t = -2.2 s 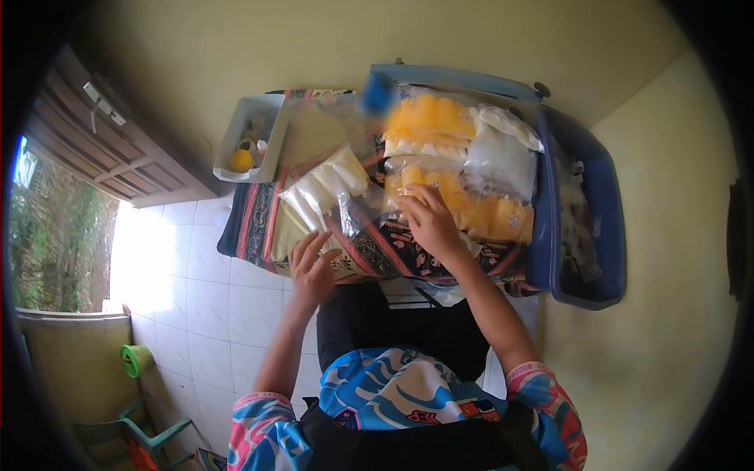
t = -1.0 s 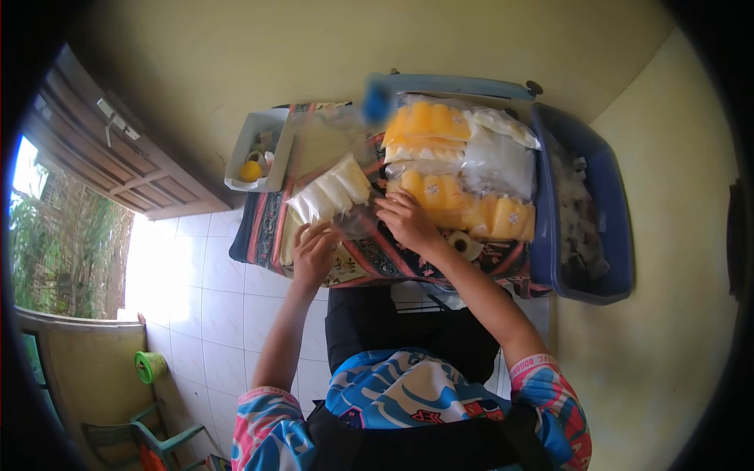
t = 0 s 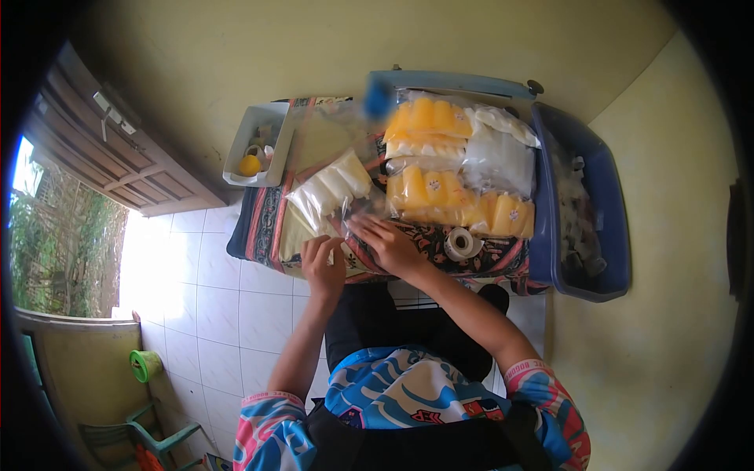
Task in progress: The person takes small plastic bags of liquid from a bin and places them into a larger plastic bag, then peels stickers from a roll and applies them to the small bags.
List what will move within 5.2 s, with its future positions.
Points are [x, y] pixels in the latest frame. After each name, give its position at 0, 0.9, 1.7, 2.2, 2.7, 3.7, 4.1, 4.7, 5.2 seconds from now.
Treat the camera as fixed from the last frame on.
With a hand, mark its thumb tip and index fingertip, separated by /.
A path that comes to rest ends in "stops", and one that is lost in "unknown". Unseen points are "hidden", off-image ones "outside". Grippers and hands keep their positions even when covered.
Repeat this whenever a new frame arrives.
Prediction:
narrow white plastic packet: hidden hidden [356, 241] [549, 301] [578, 189] [578, 189] [578, 189] hidden hidden
left hand: [337, 245]/[338, 238] [336, 244]/[335, 241] [331, 230]/[328, 235] [340, 233]/[330, 234] [349, 227]/[334, 220] [343, 250]/[348, 249] [317, 261]/[317, 261] [323, 244]/[311, 233] [318, 240]/[308, 246]
right hand: [365, 240]/[357, 228] [351, 249]/[353, 239] [364, 254]/[369, 246] [580, 298]/[571, 291] [617, 168]/[620, 162] [389, 206]/[385, 190] [395, 234]/[386, 226] [370, 222]/[372, 198] [375, 220]/[377, 202]

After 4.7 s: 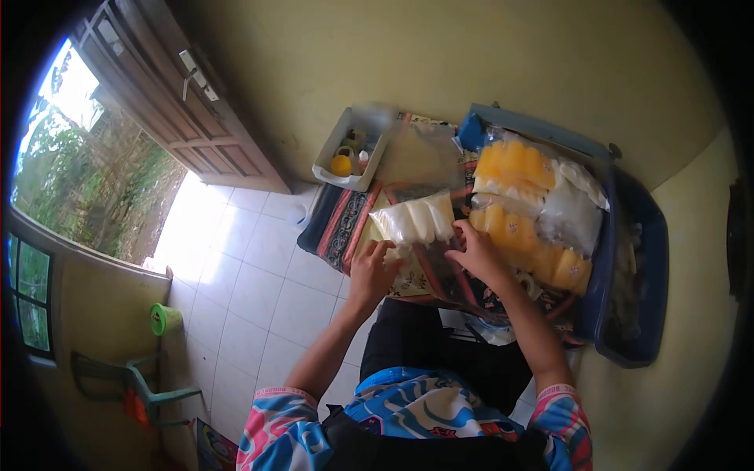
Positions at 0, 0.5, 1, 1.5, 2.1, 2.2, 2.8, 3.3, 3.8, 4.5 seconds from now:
left hand: [400, 260]/[392, 247] [396, 255]/[385, 258] [391, 256]/[402, 252] [379, 258]/[396, 249] [384, 268]/[399, 264] [383, 268]/[397, 263] [389, 264]/[394, 255] [394, 261]/[389, 259] [395, 254]/[393, 253] [392, 264]/[400, 256]
right hand: [449, 250]/[455, 228] [453, 249]/[460, 233] [455, 256]/[457, 253] [455, 254]/[457, 251] [463, 254]/[457, 242] [464, 252]/[456, 240] [464, 249]/[461, 244] [464, 245]/[468, 248] [459, 246]/[464, 246] [463, 253]/[460, 244]

